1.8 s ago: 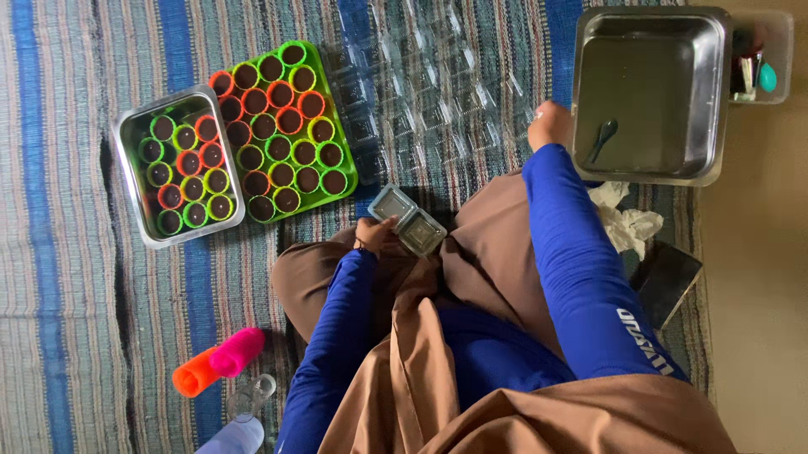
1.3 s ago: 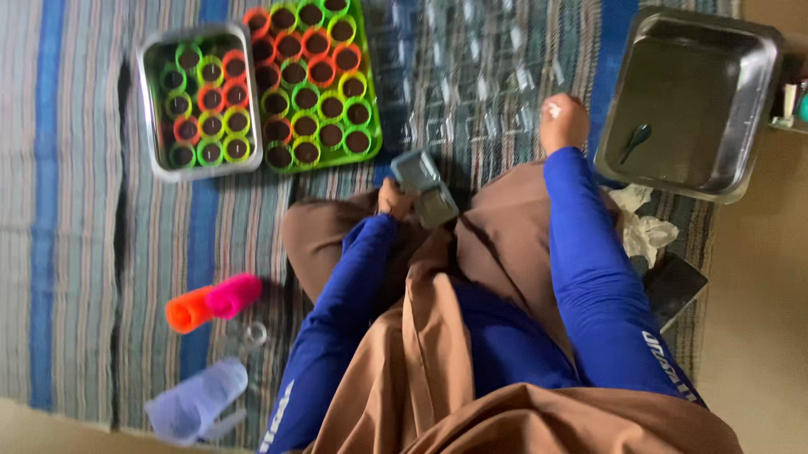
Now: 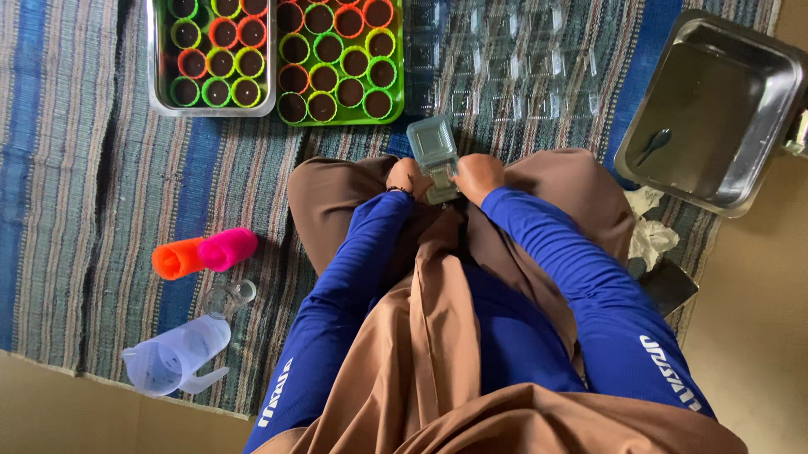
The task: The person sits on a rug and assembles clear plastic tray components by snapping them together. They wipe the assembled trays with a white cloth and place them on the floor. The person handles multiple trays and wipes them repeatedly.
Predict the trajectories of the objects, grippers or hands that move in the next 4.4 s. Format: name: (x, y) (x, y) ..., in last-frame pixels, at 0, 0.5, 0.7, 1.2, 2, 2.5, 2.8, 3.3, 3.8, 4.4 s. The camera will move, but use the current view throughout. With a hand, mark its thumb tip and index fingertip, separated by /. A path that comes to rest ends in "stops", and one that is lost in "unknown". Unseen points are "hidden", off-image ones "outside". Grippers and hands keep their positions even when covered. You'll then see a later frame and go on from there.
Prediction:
small white wiping cloth: (452, 179) (462, 170) (464, 172) (471, 167) (495, 151) (650, 195) (658, 212) (662, 236) stops
left hand: (430, 183)/(417, 181) (431, 177)/(418, 182) (433, 177)/(416, 183) (438, 150)/(427, 176) (409, 133)/(431, 124) (426, 130)/(442, 136) (427, 127)/(448, 132) (417, 125)/(439, 129) (401, 126)/(429, 129) (413, 127)/(435, 136)
right hand: (454, 177)/(468, 175) (454, 177)/(466, 171) (453, 177)/(462, 170) (459, 169)/(462, 162) (471, 146)/(479, 139) (642, 195)/(660, 180) (667, 220)/(674, 220) (642, 181)/(654, 173) (431, 165)/(434, 157) (430, 171)/(432, 171)

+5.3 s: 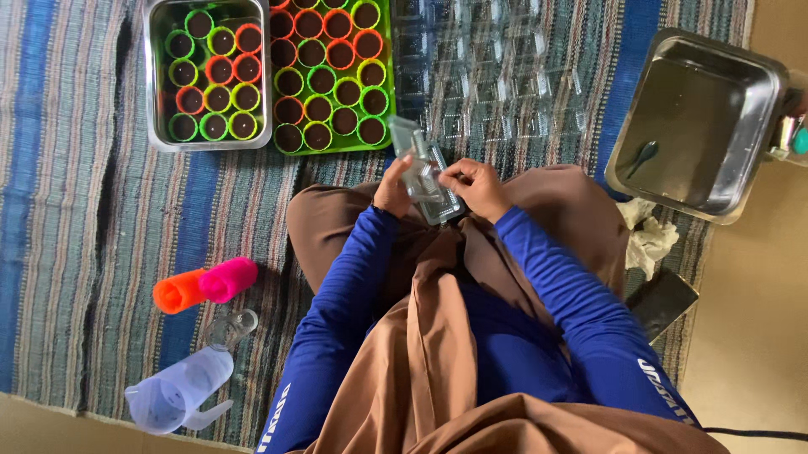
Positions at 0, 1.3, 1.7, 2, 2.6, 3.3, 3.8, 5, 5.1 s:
single clear plastic hinged tray: hidden (564, 78) (588, 86) (570, 96) (569, 97) (558, 81) stops
left hand: (414, 155)/(422, 148) (412, 156)/(423, 145) (415, 162)/(427, 151) (418, 163)/(429, 152) (415, 162)/(429, 152) (387, 150)/(410, 143) (394, 147)/(415, 148) (399, 146)/(408, 148) (402, 147)/(409, 147)
right hand: (438, 181)/(443, 180) (576, 95)/(576, 88) (603, 97)/(608, 95) (589, 103)/(596, 101) (585, 109)/(592, 108) (470, 135)/(473, 133) (423, 205)/(424, 186) (434, 183)/(437, 179) (436, 183)/(439, 175)

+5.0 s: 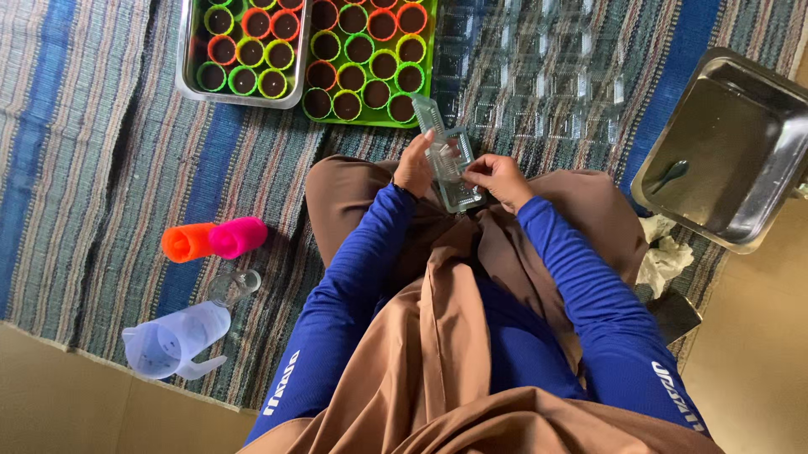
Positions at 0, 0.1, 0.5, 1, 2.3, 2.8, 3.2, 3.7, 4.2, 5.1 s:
stack of clear plastic hinged trays: (452, 161) (452, 161) (453, 164) (454, 163) (461, 150) (468, 146) (463, 154) (449, 152) (441, 156) (448, 158)
single clear plastic hinged tray: hidden hidden hidden hidden (616, 51) (603, 53) (599, 47) stops
left hand: (434, 131)/(441, 135) (437, 133)/(444, 134) (439, 135)/(440, 130) (438, 135)/(443, 128) (444, 121)/(456, 115) (451, 120)/(461, 114) (447, 125)/(457, 119) (435, 125)/(440, 120) (428, 120)/(431, 127) (442, 131)/(443, 131)
right hand: (463, 174)/(467, 171) (464, 175)/(469, 167) (470, 170)/(474, 169) (477, 162)/(473, 167) (631, 63)/(639, 61) (621, 71)/(632, 66) (619, 84)/(630, 88) (509, 120)/(514, 115) (443, 180)/(445, 158) (488, 133)/(482, 148)

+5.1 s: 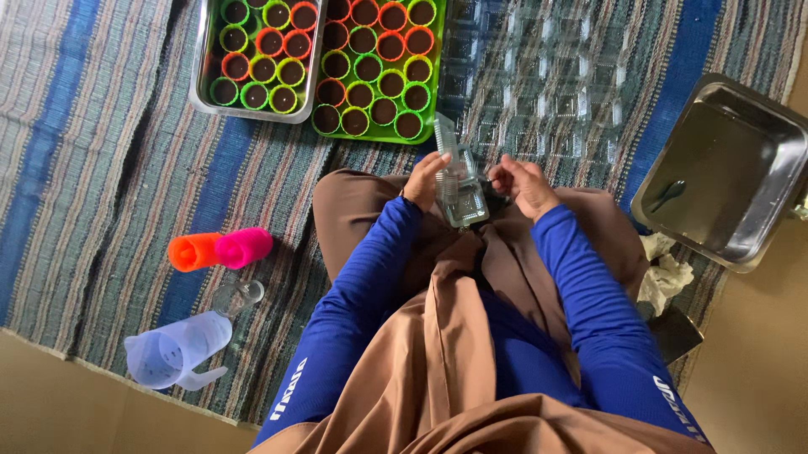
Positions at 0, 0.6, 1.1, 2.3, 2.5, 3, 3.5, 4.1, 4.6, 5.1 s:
stack of clear plastic hinged trays: (458, 179) (463, 178) (461, 177) (467, 158) (470, 153) (472, 149) (469, 155) (466, 159) stops
single clear plastic hinged tray: (603, 111) (603, 111) (603, 111) (603, 111) (603, 111) (603, 111) (603, 111) (595, 117) (591, 120) (575, 128)
single clear plastic hinged tray: hidden hidden hidden (629, 27) (622, 25) (608, 34) (603, 39) stops
left hand: (453, 153)/(453, 153) (458, 154)/(459, 149) (457, 153)/(459, 147) (454, 132)/(463, 123) (458, 131)/(467, 121) (459, 129)/(469, 119) (456, 132)/(466, 124) (451, 133)/(460, 122) stops
right hand: (499, 156)/(493, 171) (486, 175)/(489, 176) (483, 181)/(487, 182) (641, 47)/(648, 42) (638, 33)/(646, 28) (626, 42)/(635, 34) (622, 57)/(638, 49) (601, 129)/(616, 125) (602, 131)/(614, 124) (616, 125)/(629, 122)

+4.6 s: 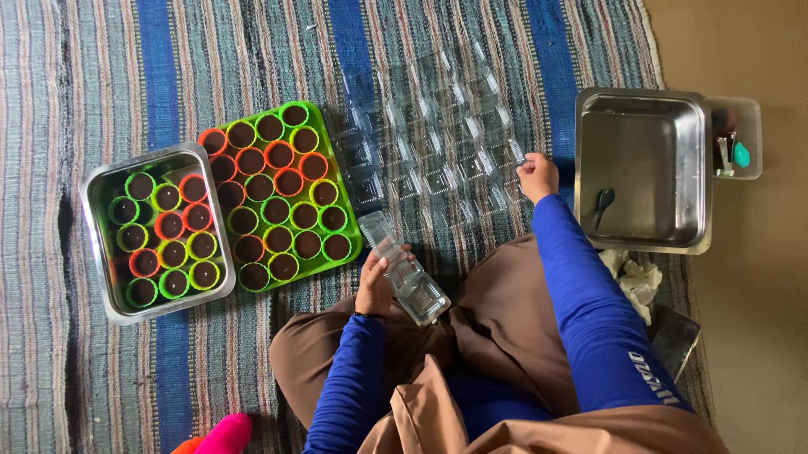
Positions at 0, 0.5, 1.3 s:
stack of clear plastic hinged trays: (408, 271) (404, 272) (390, 283)
left hand: (384, 259)/(390, 239) (382, 258)/(385, 238) (360, 274)/(364, 260)
right hand: (518, 169)/(525, 158) (526, 163)/(537, 156) (538, 187)/(560, 177)

